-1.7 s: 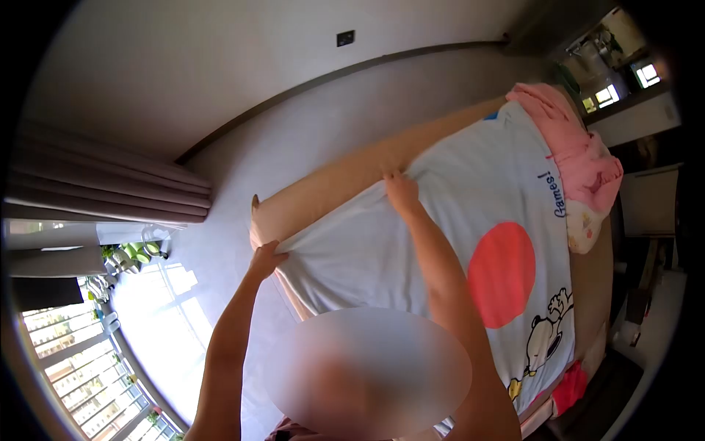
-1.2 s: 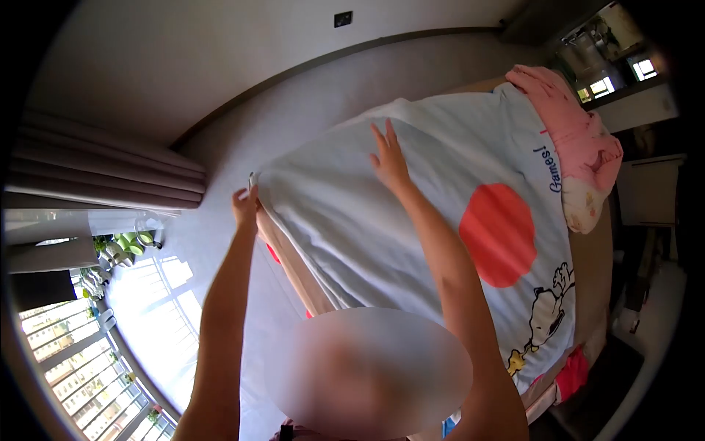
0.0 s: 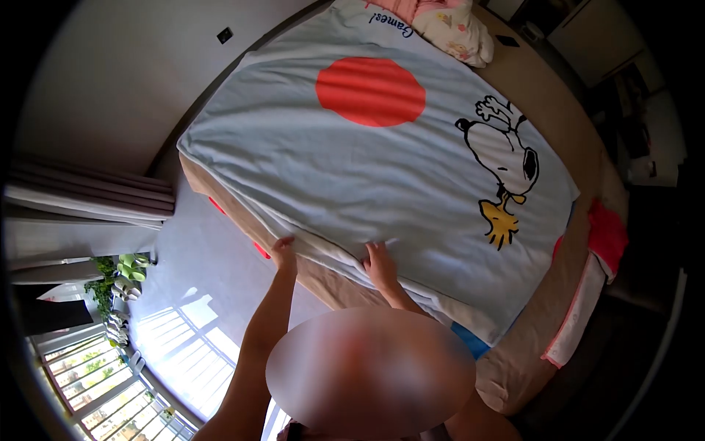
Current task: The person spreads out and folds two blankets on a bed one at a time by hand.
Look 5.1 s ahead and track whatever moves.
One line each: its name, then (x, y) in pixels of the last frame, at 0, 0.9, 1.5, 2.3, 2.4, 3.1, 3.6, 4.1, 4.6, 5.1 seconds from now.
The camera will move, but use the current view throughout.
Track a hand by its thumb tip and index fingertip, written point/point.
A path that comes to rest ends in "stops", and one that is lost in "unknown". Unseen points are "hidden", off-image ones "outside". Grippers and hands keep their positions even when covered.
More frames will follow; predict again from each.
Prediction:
light blue Snoopy blanket: (374, 171) (371, 179) (370, 179) (298, 119) (305, 120) (317, 128) (446, 191) (498, 242) (507, 235) (534, 258)
left hand: (287, 241)/(292, 236) (308, 248)/(312, 248) (300, 249)/(288, 249) (188, 131)/(187, 135) (183, 143)/(182, 148) (191, 147)/(177, 137) (431, 294)/(440, 282) (488, 329)/(496, 326) (492, 345)/(494, 339) (512, 346)/(515, 341)
right hand: (360, 255)/(368, 245) (360, 281)/(359, 278) (352, 290)/(355, 282) (236, 203)/(235, 186) (239, 202)/(234, 186) (226, 199)/(225, 186) (447, 268)/(447, 263) (491, 343)/(490, 341) (501, 330)/(497, 330) (508, 341)/(503, 337)

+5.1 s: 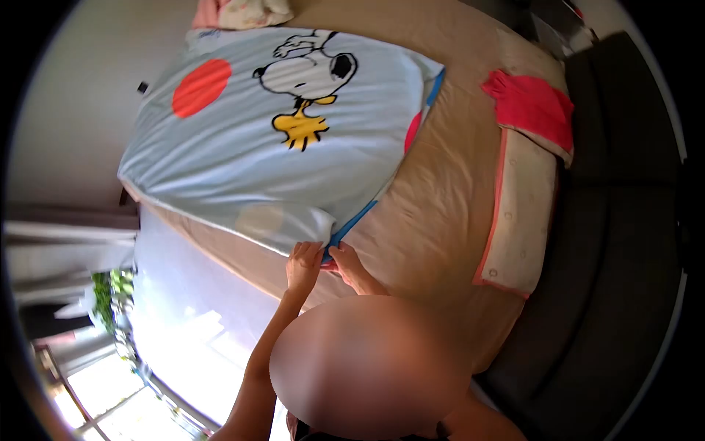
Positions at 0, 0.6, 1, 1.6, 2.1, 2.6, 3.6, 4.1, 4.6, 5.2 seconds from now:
light blue Snoopy blanket: (281, 132) (251, 159) (262, 175) (283, 170) (289, 146) (297, 133) (301, 128) (246, 166) (259, 219) (257, 209)
left hand: (319, 248)/(318, 240) (317, 294)/(318, 286) (336, 322)/(336, 316) (343, 324)/(346, 307) (393, 205)/(393, 198) (395, 193)/(390, 186) (410, 197)/(412, 176) (289, 166)/(273, 154) (282, 286)/(281, 281) (288, 291)/(287, 287)
right hand: (330, 247)/(325, 244) (342, 228)/(335, 217) (372, 238)/(365, 238) (396, 211)/(401, 209) (421, 143)/(431, 143) (421, 75)/(423, 78) (446, 82)/(451, 75) (335, 222)/(332, 221) (336, 307)/(321, 301) (350, 316)/(349, 312)

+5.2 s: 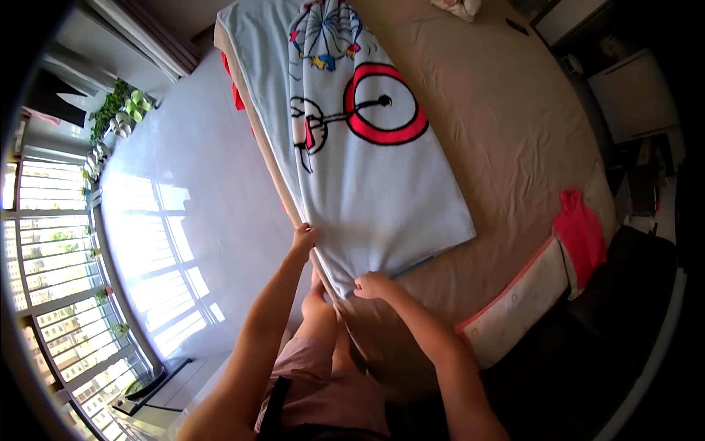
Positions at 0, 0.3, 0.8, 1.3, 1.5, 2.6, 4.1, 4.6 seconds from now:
light blue Snoopy blanket: (352, 138) (342, 118) (323, 76) (309, 59) (306, 55) (291, 13) (274, 2) outside
left hand: (320, 227)/(318, 223) (300, 156)/(301, 156) (299, 74)/(299, 76) (261, 75)/(258, 84) (251, 73)/(254, 79) outside outside outside
right hand: (360, 288)/(360, 285) (339, 211)/(338, 207) (299, 118)/(305, 99) (274, 121)/(274, 102) (275, 118)/(272, 103) outside outside outside

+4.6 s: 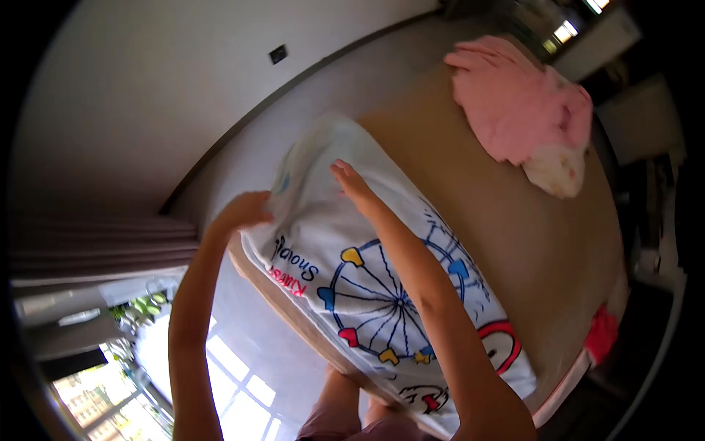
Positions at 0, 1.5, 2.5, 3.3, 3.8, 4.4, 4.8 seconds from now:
light blue Snoopy blanket: (369, 281) (459, 357) (483, 391) (477, 378) (445, 342) (442, 317) (439, 320)
left hand: (271, 219)/(269, 197) (404, 368)/(400, 357) (454, 437)/(458, 434) (450, 403)/(449, 388) (410, 367)/(413, 358) (392, 346)/(398, 322) (367, 277)/(362, 263)
right hand: (332, 164)/(337, 159) (470, 325)/(478, 318) (490, 419)/(492, 420) (473, 400)/(496, 382) (446, 342)/(454, 331) (455, 300)/(477, 292) (415, 318)/(433, 301)

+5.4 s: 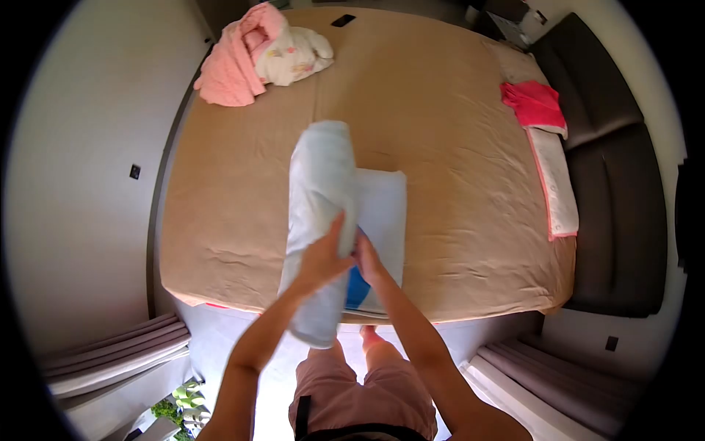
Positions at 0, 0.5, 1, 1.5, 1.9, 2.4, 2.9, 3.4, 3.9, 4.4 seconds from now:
light blue Snoopy blanket: (336, 232) (347, 235) (372, 233) (510, 233) (517, 234) (529, 227) (527, 213) (525, 211) (531, 211) (515, 213)
white pillow with pink trim: (554, 182) (554, 182) (554, 182) (554, 182) (554, 182) (554, 182) (554, 182) (552, 173) (596, 120) (543, 88)
left hand: (360, 256)/(352, 214) (314, 241)/(294, 221) (327, 213)/(327, 212) (491, 215)/(478, 207) (501, 230)/(487, 224) (517, 205)/(507, 202) (511, 216)/(496, 209) (512, 219)/(504, 202) (524, 205)/(514, 194) (501, 212)/(486, 203)
right hand: (366, 228)/(353, 225) (381, 245)/(400, 240) (416, 231)/(423, 218) (546, 244)/(547, 235) (544, 237)/(547, 233) (554, 226)/(547, 223) (553, 224)/(554, 220) (583, 191)/(578, 188) (637, 146)/(631, 136) (561, 177)/(557, 175)

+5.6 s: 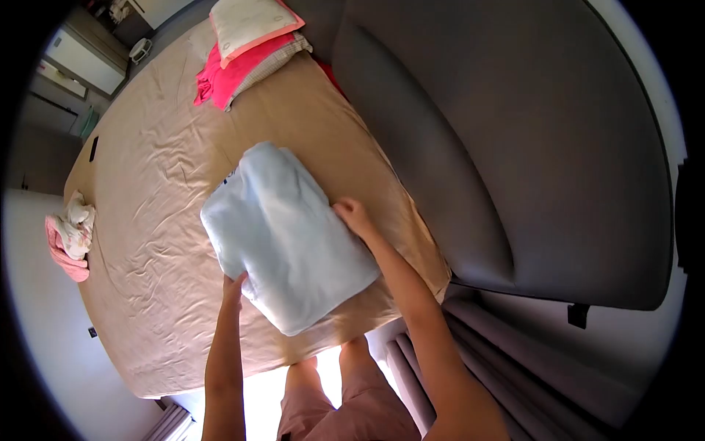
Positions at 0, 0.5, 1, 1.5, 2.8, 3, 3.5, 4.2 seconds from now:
light blue Snoopy blanket: (284, 237) (285, 237) (288, 238) (282, 239) (346, 210) stops
left hand: (245, 270)/(237, 260) (248, 271)/(241, 261) (249, 268)/(243, 258) (238, 260)/(249, 258) (288, 279)/(279, 268) (205, 298)/(200, 292) (112, 315)/(111, 312) (119, 299)/(110, 293)
right hand: (333, 206)/(337, 194) (369, 179)/(371, 176) (482, 299)/(483, 297) (324, 235)/(343, 211) (313, 221)/(316, 205) (215, 280)/(212, 268) (108, 312)/(106, 306) (90, 272)/(90, 266)

